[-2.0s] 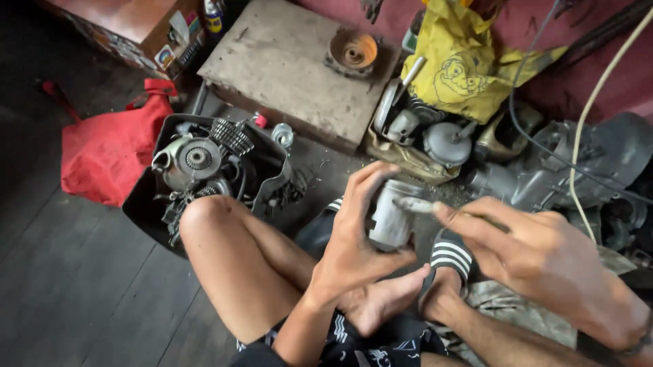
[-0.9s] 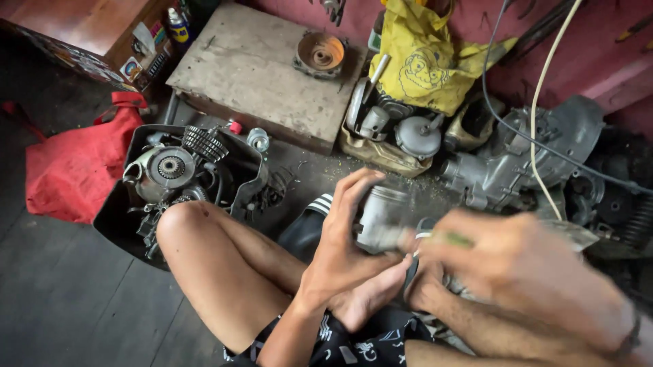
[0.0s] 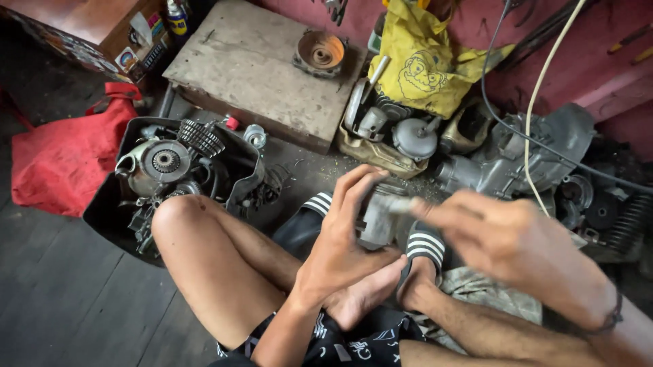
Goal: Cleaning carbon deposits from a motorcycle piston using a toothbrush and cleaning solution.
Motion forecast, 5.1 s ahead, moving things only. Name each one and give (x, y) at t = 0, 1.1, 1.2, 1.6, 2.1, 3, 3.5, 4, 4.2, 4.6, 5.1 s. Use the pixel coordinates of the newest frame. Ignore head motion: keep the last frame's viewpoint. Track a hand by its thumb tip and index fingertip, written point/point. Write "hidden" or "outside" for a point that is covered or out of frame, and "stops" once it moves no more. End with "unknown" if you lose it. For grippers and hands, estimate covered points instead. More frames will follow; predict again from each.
silver motorcycle piston: (383, 217) (370, 218) (371, 216) (367, 217) (373, 214) (390, 220) (394, 219) (402, 221) (401, 220) (398, 220) (393, 222)
green and white toothbrush: (439, 212) (438, 230) (415, 249) (432, 248) (446, 235) (451, 224) (454, 232) (458, 239) (437, 251) (479, 212) (469, 217)
left hand: (397, 249)/(384, 174) (384, 259)/(374, 174) (384, 263)/(375, 174) (380, 259)/(368, 171) (389, 255)/(375, 168) (402, 260)/(398, 179) (406, 259)/(402, 177) (412, 260)/(409, 178) (415, 258)/(404, 180) (412, 260)/(402, 178) (405, 257)/(397, 181)
right hand: (453, 233)/(414, 204) (439, 251)/(408, 217) (438, 286)/(389, 246) (417, 288)/(399, 235) (405, 287)/(411, 217) (447, 269)/(415, 211) (454, 264)/(412, 223) (463, 267)/(422, 229) (454, 289)/(417, 240) (480, 239)/(445, 199) (479, 249)/(436, 204)

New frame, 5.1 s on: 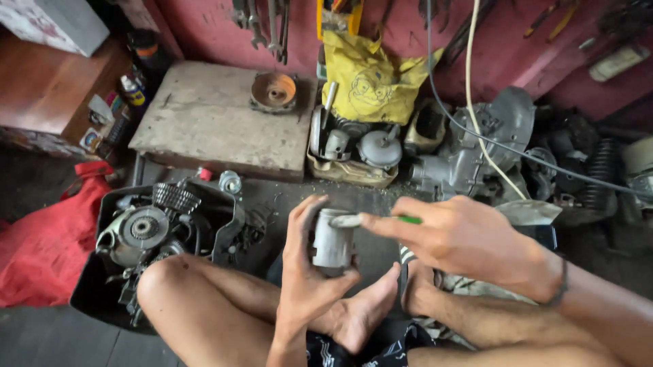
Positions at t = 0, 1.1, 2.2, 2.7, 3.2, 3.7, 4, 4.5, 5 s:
silver motorcycle piston: (334, 239) (359, 248) (339, 252) (334, 247) (348, 248) (338, 250) (336, 251) (343, 252) (336, 252)
green and white toothbrush: (396, 219) (406, 277) (526, 254) (487, 250) (436, 225) (518, 235) (530, 253) (536, 212) (485, 219)
left hand: (354, 269)/(326, 201) (373, 289)/(358, 213) (363, 284)/(333, 215) (355, 275)/(327, 209) (366, 279)/(344, 212) (363, 288)/(332, 213) (362, 285)/(329, 213) (367, 281)/(337, 213) (362, 279)/(324, 212)
right hand: (414, 245)/(360, 214) (422, 290)/(383, 269) (528, 268)/(531, 252) (489, 254)/(482, 239) (455, 241)/(424, 206) (520, 244)/(520, 226) (534, 270)/(538, 253) (535, 217)/(535, 204) (492, 222)/(487, 210)

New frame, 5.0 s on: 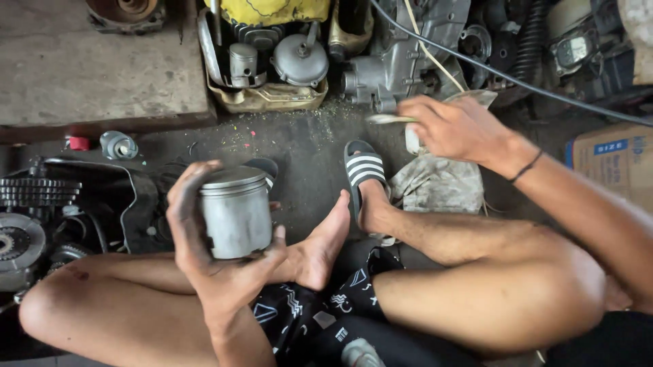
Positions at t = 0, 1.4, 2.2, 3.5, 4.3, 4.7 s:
silver motorcycle piston: (237, 213) (238, 224) (241, 225) (280, 193) (278, 198) (280, 202)
green and white toothbrush: (408, 119) (472, 124) (492, 129) (344, 164) (322, 218) (332, 190)
left hand: (282, 232)/(201, 168) (292, 242)/(204, 186) (290, 242)/(207, 186) (311, 219)/(260, 151) (308, 232)/(259, 160) (312, 233)/(241, 155)
right hand: (416, 121)/(408, 109) (479, 133)/(469, 109) (480, 137)/(472, 108) (351, 174)/(344, 165) (334, 241)/(292, 218) (357, 237)/(288, 246)

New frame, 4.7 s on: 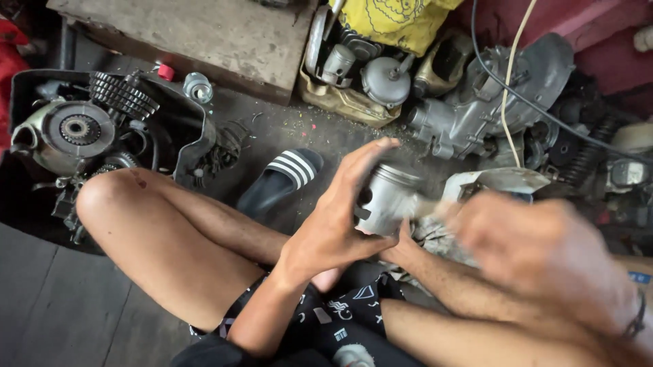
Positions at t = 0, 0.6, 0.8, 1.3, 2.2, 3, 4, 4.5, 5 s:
silver motorcycle piston: (388, 200) (395, 207) (397, 213) (392, 222) (408, 255) (402, 250) (401, 253) (399, 249) (397, 247)
green and white toothbrush: (454, 211) (433, 239) (449, 243) (468, 228) (483, 227) (489, 208) (477, 232) (486, 215) (493, 198)
left hand: (393, 239)/(385, 145) (402, 249)/(404, 169) (400, 244)/(405, 171) (401, 258)/(407, 173) (412, 300)/(426, 215) (413, 289)/(423, 212) (410, 293)/(419, 215) (408, 291)/(417, 208) (405, 286)/(416, 206)
right hand: (453, 262)/(390, 243) (419, 266)/(418, 249) (456, 271)/(397, 252) (484, 249)/(483, 246) (446, 271)/(475, 230) (460, 261)/(485, 200) (442, 282)/(466, 236) (447, 267)/(476, 212) (455, 247)/(491, 198)

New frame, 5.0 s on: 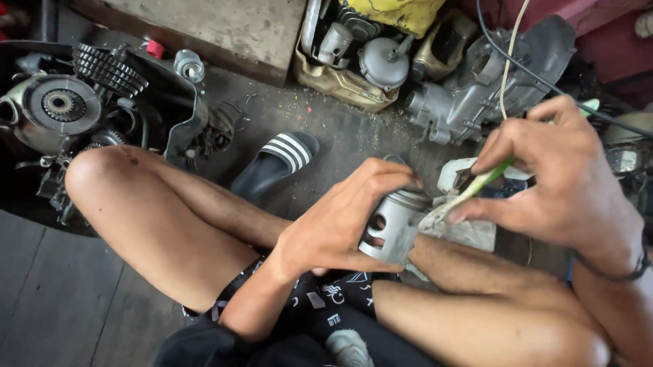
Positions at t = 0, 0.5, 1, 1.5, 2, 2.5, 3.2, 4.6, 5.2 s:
silver motorcycle piston: (393, 226) (396, 227) (396, 225) (381, 204) (364, 179) (336, 162) (333, 166) (338, 181) (343, 186)
green and white toothbrush: (490, 176) (482, 187) (466, 208) (460, 190) (436, 169) (413, 178) (411, 171) (409, 193) (395, 222)
left hand: (401, 267)/(412, 184) (404, 268)/(414, 185) (394, 260)/(413, 180) (399, 246)/(393, 158) (395, 223)/(373, 128) (281, 135)/(338, 119) (310, 159)/(332, 128) (318, 173)/(338, 150) (304, 170)/(348, 151)
right hand: (451, 227)/(488, 176) (440, 239)/(473, 180) (426, 259)/(455, 208) (419, 245)/(450, 190) (434, 184)/(435, 170) (412, 212)/(362, 170) (407, 207)/(362, 154) (415, 225)/(364, 179) (379, 260)/(345, 208)

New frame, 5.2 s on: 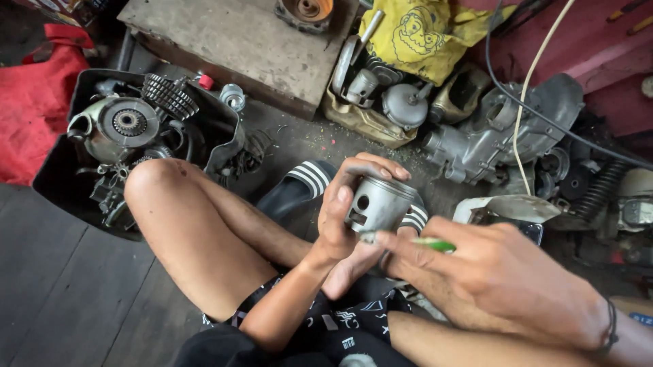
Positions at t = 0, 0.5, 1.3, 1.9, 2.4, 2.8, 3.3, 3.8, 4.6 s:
green and white toothbrush: (424, 243) (425, 239) (457, 210) (461, 204) (460, 199) (442, 228) (443, 229) (446, 225) (429, 236)
left hand: (349, 191)/(386, 178) (353, 195)/(391, 182) (354, 196)/(387, 175) (353, 189)/(379, 169) (354, 189)/(381, 168) (358, 193)/(382, 173) (363, 197)/(381, 174) (360, 196)/(377, 173) (366, 199)/(383, 176)
right hand: (408, 278)/(380, 227) (413, 278)/(387, 227) (462, 250)/(408, 205) (439, 242)/(415, 190) (457, 234)/(414, 184) (426, 270)/(395, 221) (426, 269)/(396, 218) (467, 255)/(403, 218) (419, 274)/(385, 225)

